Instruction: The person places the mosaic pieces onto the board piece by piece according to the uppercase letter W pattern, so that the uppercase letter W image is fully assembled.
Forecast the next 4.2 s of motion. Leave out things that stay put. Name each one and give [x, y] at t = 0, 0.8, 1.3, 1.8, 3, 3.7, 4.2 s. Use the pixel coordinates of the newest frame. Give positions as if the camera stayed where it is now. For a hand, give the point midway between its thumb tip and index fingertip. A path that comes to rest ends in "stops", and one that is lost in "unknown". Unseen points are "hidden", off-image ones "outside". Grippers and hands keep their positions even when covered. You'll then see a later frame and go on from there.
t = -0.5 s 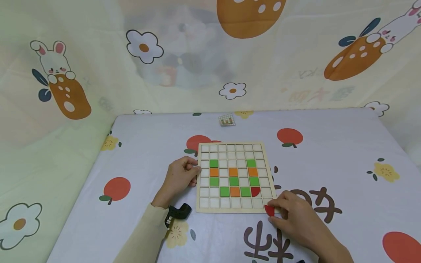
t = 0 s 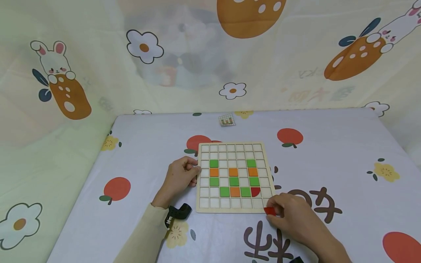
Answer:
red quarter-circle mosaic piece: [270, 211] [254, 203] [231, 195] [219, 192] [215, 190] stops
right hand: [271, 211] [258, 202] [238, 196] [226, 192] [223, 191] [222, 190] unknown

